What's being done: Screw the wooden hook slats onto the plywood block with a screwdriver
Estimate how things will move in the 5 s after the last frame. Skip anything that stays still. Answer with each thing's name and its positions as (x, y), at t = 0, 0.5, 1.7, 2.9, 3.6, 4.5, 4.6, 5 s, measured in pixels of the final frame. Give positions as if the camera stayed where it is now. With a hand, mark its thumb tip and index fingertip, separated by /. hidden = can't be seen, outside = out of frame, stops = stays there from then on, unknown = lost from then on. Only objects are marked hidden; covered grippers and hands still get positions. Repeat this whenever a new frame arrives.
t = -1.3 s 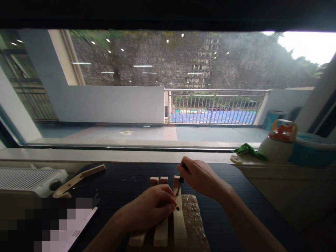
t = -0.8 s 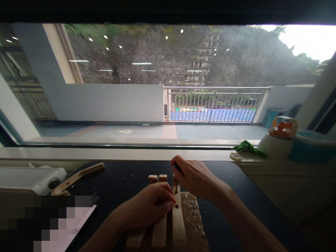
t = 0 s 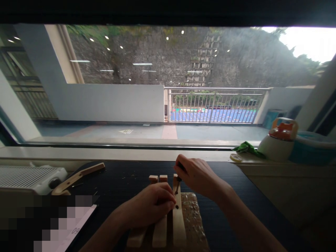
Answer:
black-handled screwdriver: (179, 178) (179, 179) (180, 179) (172, 191) (160, 213) (165, 203) (165, 203) (164, 205)
plywood block with three wooden hook slats: (173, 225) (172, 225) (172, 223) (177, 237) outside (186, 249) (186, 250) outside
left hand: (174, 204)/(180, 212) (174, 204)/(179, 211) (174, 203)/(180, 213) (153, 192)/(157, 188) (151, 230)/(159, 216) (156, 231)/(166, 214) (156, 232)/(166, 215) (154, 240)/(166, 220)
right hand: (177, 165)/(179, 168) (179, 172)/(176, 166) (176, 171)/(181, 173) (173, 185)/(173, 184) (168, 210)/(168, 219) (166, 201)/(170, 202) (168, 198)/(170, 197) (168, 208)/(168, 210)

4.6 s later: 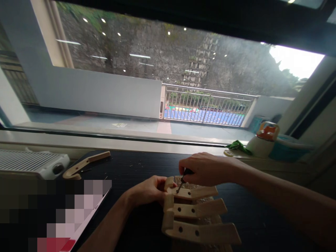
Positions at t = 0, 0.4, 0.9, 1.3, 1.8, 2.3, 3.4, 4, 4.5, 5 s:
left hand: (174, 202)/(179, 191) (174, 207)/(180, 194) (175, 206)/(175, 201) (176, 206)/(179, 198) (176, 206)/(178, 198) (176, 206)/(177, 200) (178, 206)/(180, 199) (178, 206)/(178, 200) (179, 206)/(179, 200) (179, 206)/(181, 199)
right hand: (187, 175)/(186, 176) (189, 181)/(187, 184) (189, 186)/(186, 192) (190, 185)/(183, 190) (189, 183)/(183, 190) (185, 184)/(180, 187) (183, 182)/(187, 184) (182, 183)/(182, 185) (181, 179)/(184, 181) (178, 176)/(182, 177)

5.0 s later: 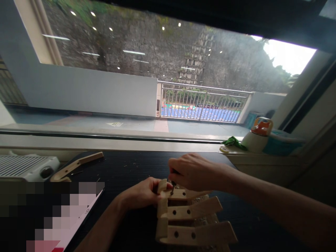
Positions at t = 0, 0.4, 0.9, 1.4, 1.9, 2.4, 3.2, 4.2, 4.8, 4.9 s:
right hand: (171, 176)/(176, 177) (177, 181)/(179, 184) (173, 178)/(178, 179) (169, 177)/(173, 177) (175, 181)/(176, 182) (171, 179)/(177, 181) (174, 178)/(177, 180) (176, 183)/(178, 185) (176, 182)/(178, 181) (177, 182)/(177, 181)

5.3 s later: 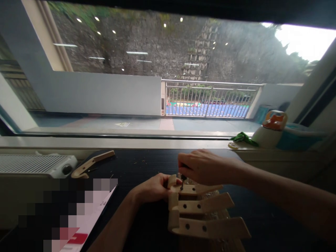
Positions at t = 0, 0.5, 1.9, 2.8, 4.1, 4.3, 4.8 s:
black-handled screwdriver: (183, 176) (186, 177) (185, 178) (186, 174) (186, 173) (188, 168) (185, 173)
right hand: (181, 169)/(185, 170) (188, 175)/(189, 176) (187, 173)/(190, 173) (187, 172)/(189, 177) (183, 169)/(189, 169) (189, 163)/(190, 166) (187, 167)/(188, 170)

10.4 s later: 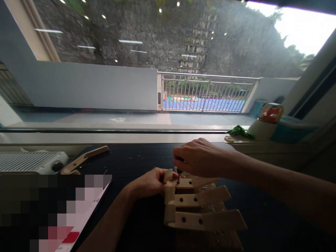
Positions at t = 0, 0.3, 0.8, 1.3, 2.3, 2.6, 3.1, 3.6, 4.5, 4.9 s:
black-handled screwdriver: (180, 169) (178, 170) (181, 174) (182, 175) (185, 174) (180, 172) (178, 175) (177, 176) (178, 177) (181, 174)
left hand: (179, 193)/(182, 183) (179, 193)/(181, 187) (176, 204)/(181, 192) (178, 203)/(177, 199) (177, 199)/(188, 190) (176, 199)/(175, 197) stops
right hand: (176, 161)/(183, 164) (179, 167)/(181, 170) (179, 168)/(183, 169) (181, 175)/(185, 174) (193, 177)/(197, 178) (186, 171)/(182, 172) (185, 177)/(187, 177) (182, 171)/(184, 176) (183, 175)/(186, 178) (186, 174)/(182, 172)

